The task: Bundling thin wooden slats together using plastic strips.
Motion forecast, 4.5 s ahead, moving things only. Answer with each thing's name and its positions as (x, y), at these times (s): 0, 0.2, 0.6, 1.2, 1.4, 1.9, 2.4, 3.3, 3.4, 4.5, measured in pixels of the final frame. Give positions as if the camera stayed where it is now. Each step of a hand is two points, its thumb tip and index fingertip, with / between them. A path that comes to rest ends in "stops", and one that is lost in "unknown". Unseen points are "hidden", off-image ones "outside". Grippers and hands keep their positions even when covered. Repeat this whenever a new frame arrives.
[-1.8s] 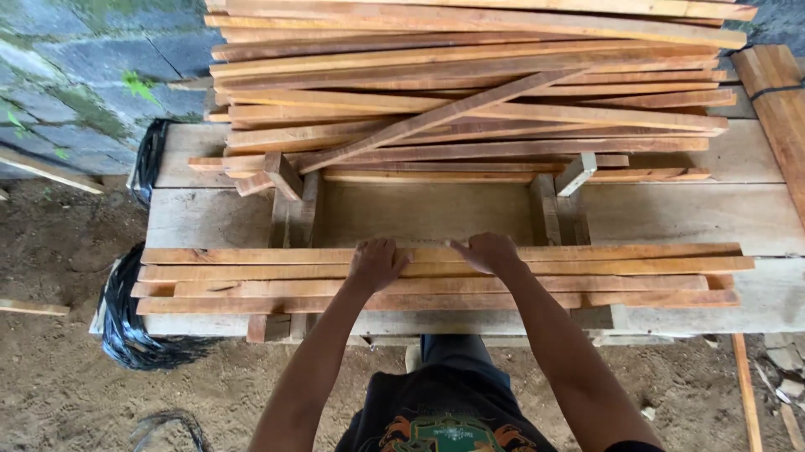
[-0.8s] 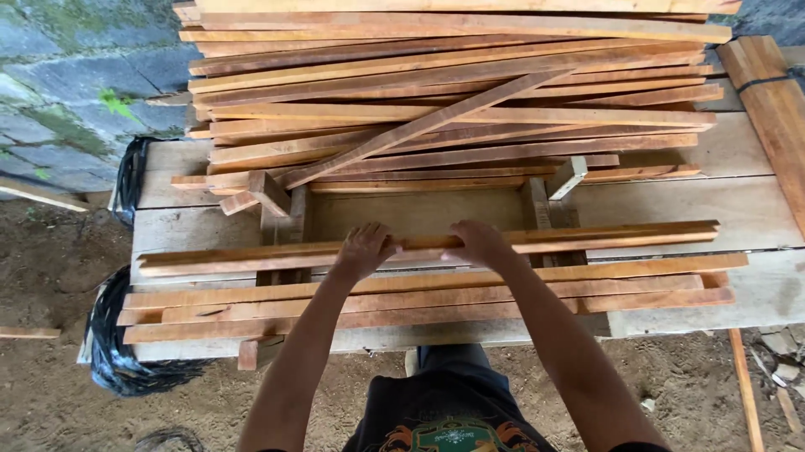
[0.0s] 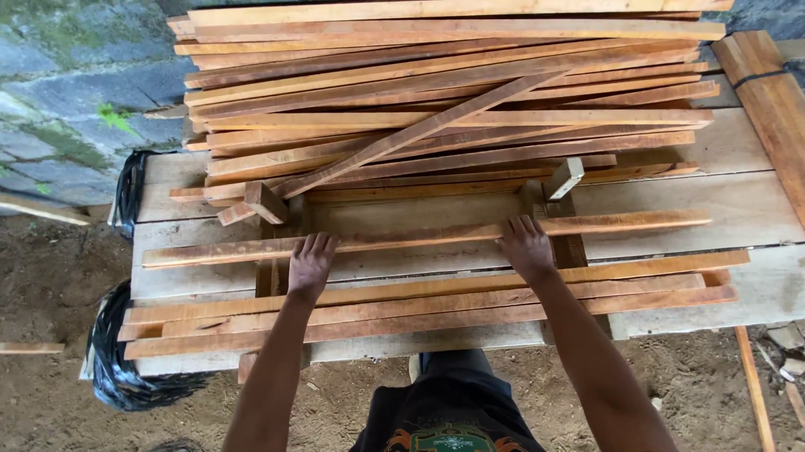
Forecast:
pair of brown wooden slats: (428, 236) (430, 222) (428, 206) (425, 220) stops
pair of orange wooden slats: (435, 288) (435, 288) (435, 288) (428, 292) (434, 290) (434, 283) (433, 277) (422, 259) (420, 247) (418, 233)
left hand: (334, 248)/(338, 241) (336, 233)/(336, 229) (332, 221)/(337, 216) (373, 289)/(363, 276) (387, 291)/(370, 292) (387, 292)/(371, 286) (391, 287)/(375, 269) (338, 274)/(342, 266) (341, 270)/(342, 257) (387, 302)/(378, 303)
right hand: (502, 240)/(506, 228) (499, 227)/(502, 216) (496, 213)/(499, 198) (460, 273)/(478, 286) (457, 272)/(483, 289) (460, 281)/(474, 265) (456, 284)/(462, 262) (488, 260)/(493, 248) (484, 249)/(491, 242) (459, 290)/(480, 304)

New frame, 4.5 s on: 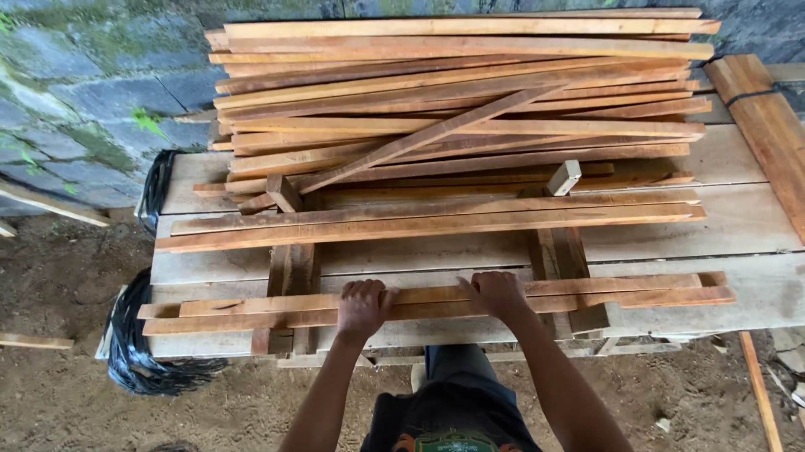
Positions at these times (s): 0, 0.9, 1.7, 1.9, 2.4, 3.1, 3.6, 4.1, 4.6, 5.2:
pair of light tan wooden slats: (438, 295) (422, 276) (420, 260) (419, 251) (426, 232) stops
pair of reddish wooden slats: (439, 310) (439, 310) (439, 310) (439, 310) (439, 310) (434, 305) (434, 294) (434, 284) (434, 271) (432, 245)
left hand: (391, 286)/(382, 288) (398, 288)/(379, 278) (360, 273)/(362, 265) (351, 261)/(357, 261) (353, 250)/(364, 242) (386, 316)/(373, 297) (378, 306)/(367, 293) (379, 302)/(372, 279) (356, 290)/(364, 280) (351, 263)/(360, 257)
right hand: (461, 277)/(480, 293) (453, 287)/(454, 264) (471, 271)/(475, 258) (478, 250)/(477, 245) (476, 236)/(477, 231) (471, 287)/(492, 304) (463, 288)/(480, 276) (462, 288)/(471, 273) (475, 286)/(486, 268) (480, 252)/(485, 243)

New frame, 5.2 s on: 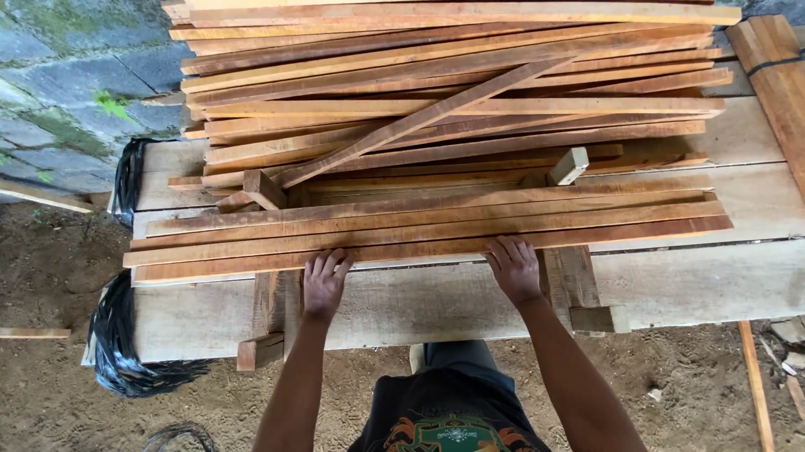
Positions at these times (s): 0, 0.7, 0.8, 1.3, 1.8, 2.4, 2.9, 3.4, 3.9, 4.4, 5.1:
pair of brown wooden slats: (428, 201) (428, 201) (428, 201) (428, 201) (423, 200) (425, 204) (430, 203) (430, 203) (424, 208) (423, 209) (406, 215)
pair of orange wooden slats: (420, 218) (420, 218) (420, 218) (420, 218) (423, 214) (427, 218) (424, 218) (424, 218) (416, 221) (415, 223) (403, 230)
pair of light tan wooden slats: (424, 234) (424, 234) (424, 234) (424, 234) (429, 227) (435, 232) (428, 233) (428, 233) (420, 235) (419, 238) (407, 245)
pair of reddish wooden slats: (431, 249) (446, 253) (451, 253) (451, 253) (457, 242) (451, 245) (436, 249) (436, 249) (430, 251) (430, 254) (420, 258)
left hand: (346, 263)/(355, 257) (361, 267)/(361, 258) (368, 266)/(364, 255) (462, 254)/(446, 218) (530, 253)/(534, 196) (536, 253)/(535, 200) (528, 253)/(527, 204) (393, 264)/(402, 217) (389, 269)/(394, 223) stops
right hand: (483, 251)/(488, 242) (490, 249)/(493, 244) (497, 244)/(500, 242) (568, 257)/(569, 211) (578, 253)/(590, 202) (574, 247)/(585, 207) (566, 243)/(576, 187) (452, 262)/(445, 205) stops

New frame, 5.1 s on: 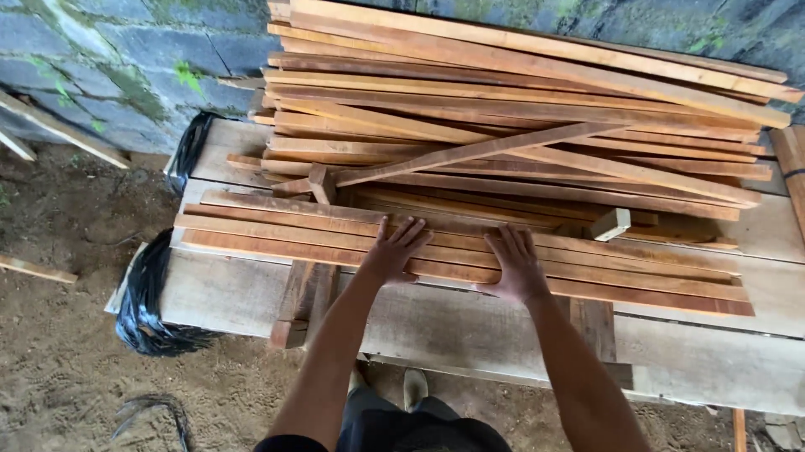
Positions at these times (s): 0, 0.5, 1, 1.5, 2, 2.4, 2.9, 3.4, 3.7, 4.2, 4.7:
pair of brown wooden slats: (455, 225) (455, 225) (434, 229) (450, 233) (457, 226) stops
pair of orange wooden slats: (448, 240) (448, 240) (425, 241) (439, 245) (444, 240) stops
pair of light tan wooden slats: (448, 255) (448, 255) (426, 258) (439, 260) (446, 255) (446, 255) (446, 255) (429, 256) (436, 254) (460, 257) (463, 255)
pair of reddish wooden slats: (454, 271) (454, 271) (434, 275) (443, 276) (448, 268) (438, 274) (440, 273) (423, 271) stops
left hand: (414, 280)/(430, 235) (344, 282)/(368, 239) (307, 267)/(316, 226) (311, 268)/(318, 225) (239, 273)/(206, 235) (240, 274)/(213, 237) (245, 277)/(220, 240) (221, 259)/(200, 219) (223, 260)/(214, 217) (239, 230)/(245, 223) (265, 231)/(263, 240)
right hand: (480, 287)/(485, 237) (408, 286)/(423, 230) (348, 272)/(356, 222) (352, 271)/(362, 225) (346, 265)/(374, 229) (317, 260)/(315, 239) (317, 260)/(319, 243) (275, 240)/(277, 215) (280, 241)/(282, 219) (301, 240)/(303, 226) (293, 240)/(296, 223)

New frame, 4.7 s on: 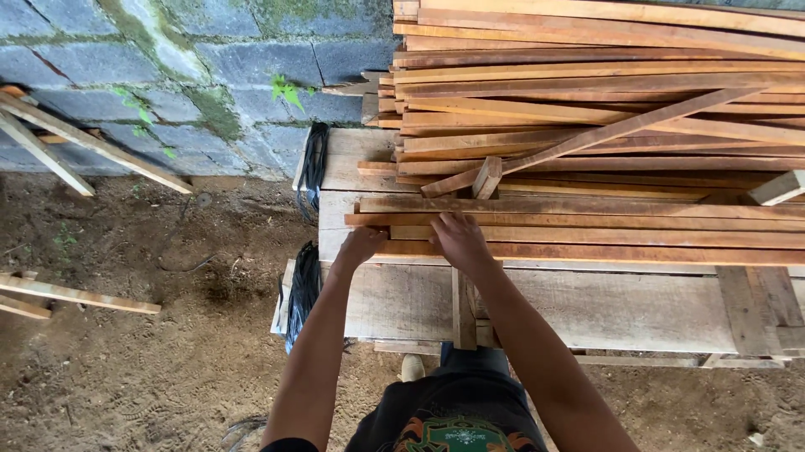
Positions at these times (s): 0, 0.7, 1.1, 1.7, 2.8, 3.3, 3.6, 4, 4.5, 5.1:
pair of light tan wooden slats: (611, 235) (608, 233) (606, 235) (597, 234) stops
left hand: (388, 236)/(380, 247) (381, 230)/(380, 237) (372, 227)/(376, 234) (368, 233)/(375, 242) (360, 254)/(359, 233) (365, 250)/(365, 227) (358, 245)/(363, 226) (366, 232)/(372, 214) (354, 227)/(358, 218) (356, 234)/(359, 219)
right hand: (431, 241)/(432, 223) (423, 236)/(428, 218) (417, 235)/(422, 220) (414, 238)/(418, 224) (409, 235)/(413, 226) (409, 235)/(409, 223) (407, 231)/(410, 218) (407, 222)/(404, 204) (414, 223)/(415, 218) (416, 224)/(421, 222)

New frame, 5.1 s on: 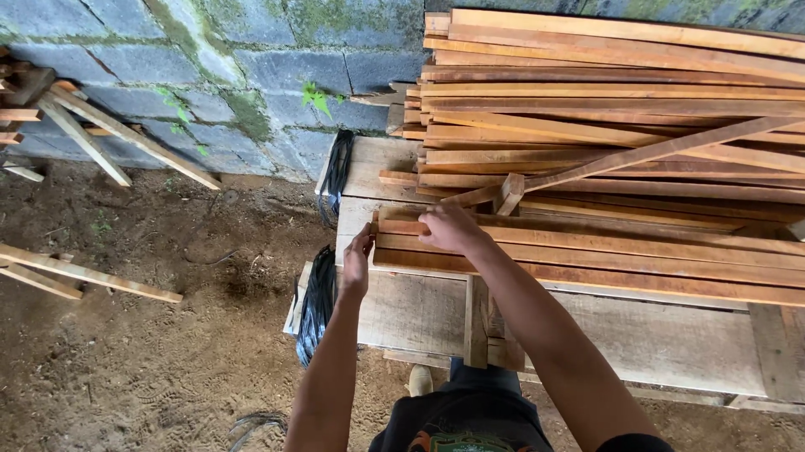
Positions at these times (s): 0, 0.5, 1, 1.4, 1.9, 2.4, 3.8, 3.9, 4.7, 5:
pair of brown wooden slats: (609, 229) (609, 229) (609, 229) (609, 229) (609, 229) (609, 229) (611, 220) (611, 218) (647, 228) (647, 228)
pair of orange wooden slats: (609, 241) (613, 237) (610, 234) (608, 234) (603, 238) (602, 235) (610, 235) (609, 232) (648, 241) (648, 241)
pair of light tan wooden slats: (606, 256) (606, 256) (606, 256) (606, 256) (606, 256) (606, 256) (608, 251) (607, 250) (644, 257) (644, 257)
pair of reddish wooden slats: (606, 276) (606, 276) (606, 276) (606, 276) (606, 276) (606, 276) (606, 267) (605, 265) (647, 275) (647, 275)
left hand: (365, 237)/(369, 223) (377, 246)/(374, 223) (386, 251)/(379, 225) (389, 250)/(382, 224) (382, 232)/(370, 217) (389, 243)/(376, 215) (433, 269)/(432, 221) (432, 268)/(432, 220) (430, 268)/(420, 214) (481, 271)/(465, 217)
right hand: (425, 231)/(431, 229) (433, 234)/(439, 225) (430, 230)/(431, 221) (421, 231)/(422, 220) (432, 221)/(432, 207) (436, 220)/(437, 209) (474, 268)/(492, 220) (474, 267)/(492, 220) (564, 288)/(578, 238) (634, 291)/(639, 236)

